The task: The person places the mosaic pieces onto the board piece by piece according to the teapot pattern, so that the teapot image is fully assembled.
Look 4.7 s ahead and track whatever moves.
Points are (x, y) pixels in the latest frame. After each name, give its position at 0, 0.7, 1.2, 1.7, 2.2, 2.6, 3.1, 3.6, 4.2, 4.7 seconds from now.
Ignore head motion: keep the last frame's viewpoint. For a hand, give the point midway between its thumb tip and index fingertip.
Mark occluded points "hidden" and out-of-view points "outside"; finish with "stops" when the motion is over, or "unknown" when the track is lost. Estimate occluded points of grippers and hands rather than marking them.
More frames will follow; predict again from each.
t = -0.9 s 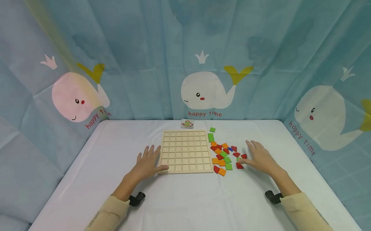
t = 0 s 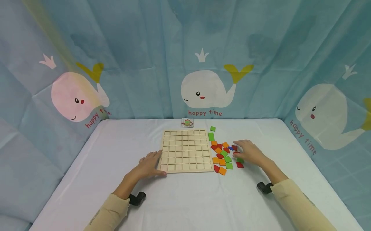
blue semicircle tile: (231, 148) (231, 148) (229, 146) (226, 145) (224, 143) (219, 140) (210, 135) (198, 131) (186, 132) (184, 134)
right hand: (231, 150) (227, 150) (227, 150) (226, 149) (221, 146) (214, 142) (205, 137) (194, 133) (182, 134) (180, 134)

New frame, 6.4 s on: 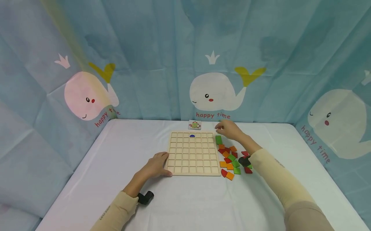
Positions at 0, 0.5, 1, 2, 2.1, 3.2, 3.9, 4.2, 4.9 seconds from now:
red quarter-circle tile: (245, 153) (245, 153) (245, 153) (247, 154) (248, 154) (247, 153) (240, 146) (232, 143) (215, 138)
right hand: (213, 130) (223, 137) (235, 148) (244, 156) (244, 156) (244, 156) (236, 148) (229, 145) (211, 140)

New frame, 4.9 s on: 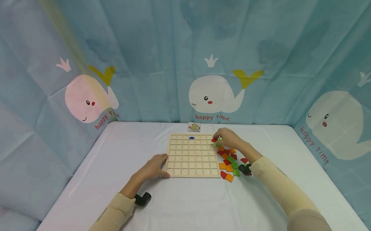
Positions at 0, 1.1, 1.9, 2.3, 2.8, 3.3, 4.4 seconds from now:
red quarter-circle tile: (214, 140) (191, 139) (185, 141) stops
right hand: (211, 142) (186, 140) (182, 143) (183, 144) (190, 138) (213, 140) (230, 152)

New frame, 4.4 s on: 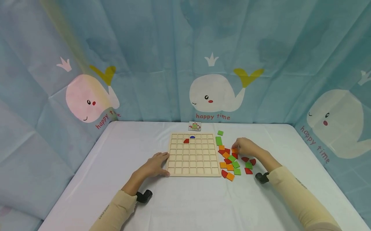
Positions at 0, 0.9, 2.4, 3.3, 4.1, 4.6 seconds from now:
orange square tile: (234, 150) (230, 145) (202, 138) (193, 140) stops
right hand: (231, 152) (225, 147) (199, 140) (189, 141) stops

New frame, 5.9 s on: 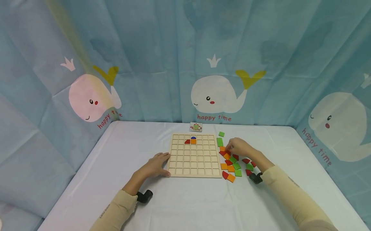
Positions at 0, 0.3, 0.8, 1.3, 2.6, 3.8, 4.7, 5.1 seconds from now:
red quarter-circle tile: (228, 152) (230, 152) (231, 152) (230, 150) (231, 149) (229, 146) (215, 140) (209, 139)
right hand: (223, 152) (226, 153) (227, 153) (227, 152) (225, 153) (223, 150) (209, 143) (204, 142)

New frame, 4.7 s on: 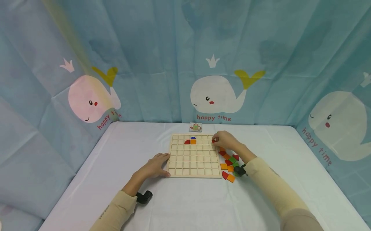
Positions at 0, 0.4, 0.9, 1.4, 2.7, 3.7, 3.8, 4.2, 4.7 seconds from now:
red quarter-circle tile: (214, 141) (209, 140) (203, 139) (199, 139) (199, 142) stops
right hand: (209, 144) (203, 142) (197, 142) (194, 143) (207, 133) (219, 135) stops

